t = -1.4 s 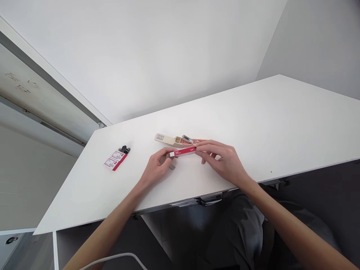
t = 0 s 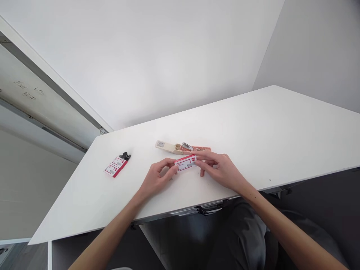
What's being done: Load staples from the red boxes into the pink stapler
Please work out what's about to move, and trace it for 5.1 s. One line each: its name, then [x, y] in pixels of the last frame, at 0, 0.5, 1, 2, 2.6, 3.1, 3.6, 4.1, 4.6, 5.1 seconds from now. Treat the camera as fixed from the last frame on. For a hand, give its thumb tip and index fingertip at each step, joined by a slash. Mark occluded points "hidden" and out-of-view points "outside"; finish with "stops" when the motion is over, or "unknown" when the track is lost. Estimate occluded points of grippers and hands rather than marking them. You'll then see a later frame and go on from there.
red and white staple box: [186, 163] [133, 170] [121, 172] stops
small silver staple strip: [170, 178] [170, 178] [170, 178] [172, 178] [178, 174] [189, 145] hidden hidden hidden hidden
left hand: [178, 166]/[181, 166] [124, 169]/[124, 173] [131, 182]/[124, 166] [168, 145]/[174, 136] [171, 146]/[173, 138] [175, 151]/[176, 145] [175, 153]/[176, 147] [176, 153]/[176, 147] [175, 153]/[177, 147] [180, 155]/[179, 142]
right hand: [197, 162]/[190, 154] [197, 166]/[188, 155] [198, 167]/[189, 156] [168, 180]/[169, 178] [180, 177]/[176, 175] [191, 146]/[187, 146] [189, 139]/[186, 141] [189, 140]/[185, 144] [200, 146]/[198, 143] [196, 140]/[200, 133]

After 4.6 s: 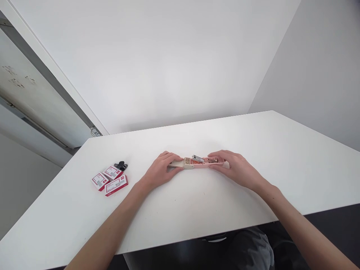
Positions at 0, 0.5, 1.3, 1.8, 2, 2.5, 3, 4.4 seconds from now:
pink and cream stapler: [196, 163] [199, 165] [185, 163] [188, 165] [201, 165] [204, 170] [206, 173] [207, 179]
red and white staple box: [116, 185] [116, 185] [116, 185] [116, 185] [116, 185] [116, 185] [116, 189] [228, 231]
left hand: [182, 168]/[184, 162] [188, 172]/[186, 157] [194, 176]/[187, 154] [194, 175]/[185, 153] [192, 176]/[184, 151] [163, 183]/[164, 170] [129, 205]/[127, 185] [176, 196]/[172, 175]
right hand: [211, 164]/[208, 160] [212, 158]/[214, 150] [186, 165]/[184, 162] [190, 169]/[187, 163] [202, 169]/[200, 162] [210, 174]/[206, 173] [215, 173]/[212, 180] [216, 181]/[218, 194]

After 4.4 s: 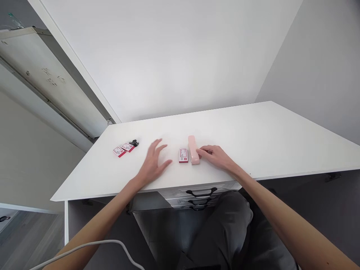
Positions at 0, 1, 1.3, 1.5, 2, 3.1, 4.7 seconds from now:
red and white staple box: [128, 147] [159, 151] [184, 152] [185, 152] [185, 158] stops
red and white staple box: [119, 151] [149, 155] [174, 153] [175, 152] [186, 150] stops
black binder clip: [134, 143] [134, 143] [134, 143] [134, 143] [134, 143] [134, 143] [184, 141]
left hand: [170, 160]/[168, 146] [160, 159]/[154, 144] [186, 161]/[183, 138] [186, 162]/[183, 137] [189, 149]/[184, 131] unknown
right hand: [198, 150]/[200, 160] [201, 144]/[203, 156] [200, 146]/[202, 156] [198, 148]/[197, 152] stops

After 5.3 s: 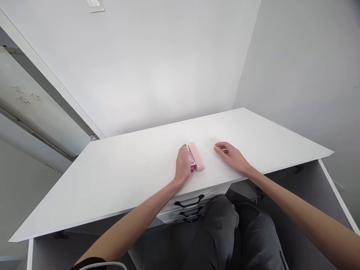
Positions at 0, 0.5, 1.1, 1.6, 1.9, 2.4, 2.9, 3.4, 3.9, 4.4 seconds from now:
pink and cream stapler: [196, 156] [227, 137] [225, 136] [225, 137] [225, 141] stops
red and white staple box: [193, 170] [228, 153] [224, 151] [223, 149] [224, 154] stops
red and white staple box: [193, 167] [228, 150] [224, 147] [223, 146] [224, 150] stops
red and white staple box: [191, 158] [226, 144] [223, 142] [223, 142] [223, 145] stops
left hand: [184, 147]/[187, 144] [215, 134]/[214, 130] [201, 131]/[204, 127] [169, 132]/[173, 131] [164, 133]/[161, 139] [170, 143]/[157, 144] [168, 146]/[157, 145] stops

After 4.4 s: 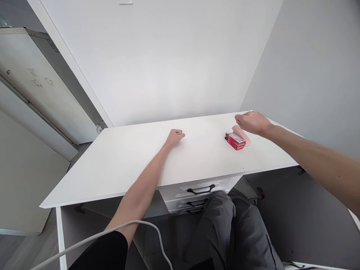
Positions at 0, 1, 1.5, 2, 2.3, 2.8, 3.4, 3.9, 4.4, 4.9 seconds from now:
pink and cream stapler: [242, 135] [242, 135] [241, 135] [240, 135] [246, 119] [204, 119] [171, 126] [171, 129] [173, 129] [175, 129]
left hand: [183, 138]/[175, 135] [181, 136]/[172, 134] [181, 134]/[170, 133] [180, 134]/[170, 134] [180, 134]/[170, 133] [182, 134]/[175, 140] [162, 128]/[165, 129] [170, 132]/[171, 133] [172, 133]/[172, 135] [174, 136]/[174, 137]
right hand: [243, 123]/[242, 127] [241, 131]/[249, 131] unknown

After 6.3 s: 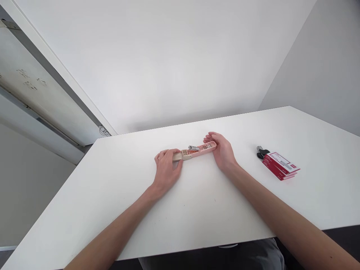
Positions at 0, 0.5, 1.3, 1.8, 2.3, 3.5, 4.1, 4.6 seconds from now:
pink and cream stapler: [190, 152] [192, 152] [188, 152] [189, 153] [190, 152] [187, 155] [182, 153] [185, 154]
red and white staple box: [280, 175] [280, 175] [280, 175] [280, 175] [280, 175] hidden [147, 185] [148, 182]
red and white staple box: [281, 170] [281, 170] [281, 170] [281, 170] [281, 170] hidden [145, 180] [146, 177]
red and white staple box: [283, 163] [283, 163] [283, 163] [283, 163] [283, 163] [188, 193] [147, 167] [149, 169]
black binder clip: [262, 153] [262, 153] [262, 153] [262, 153] [262, 153] hidden [133, 171] [132, 172]
left hand: [180, 161]/[181, 154] [184, 163]/[188, 154] [190, 171]/[197, 170] [193, 175]/[198, 176] [194, 174]/[198, 176] [140, 145]/[141, 143] [125, 143]/[125, 143] [129, 144]/[128, 143]
right hand: [212, 135]/[210, 134] [212, 136]/[208, 136] [212, 138]/[208, 138] [210, 140]/[208, 138] [214, 139]/[212, 138] [181, 199]/[170, 192] [141, 163]/[142, 154] [144, 173]/[146, 159]

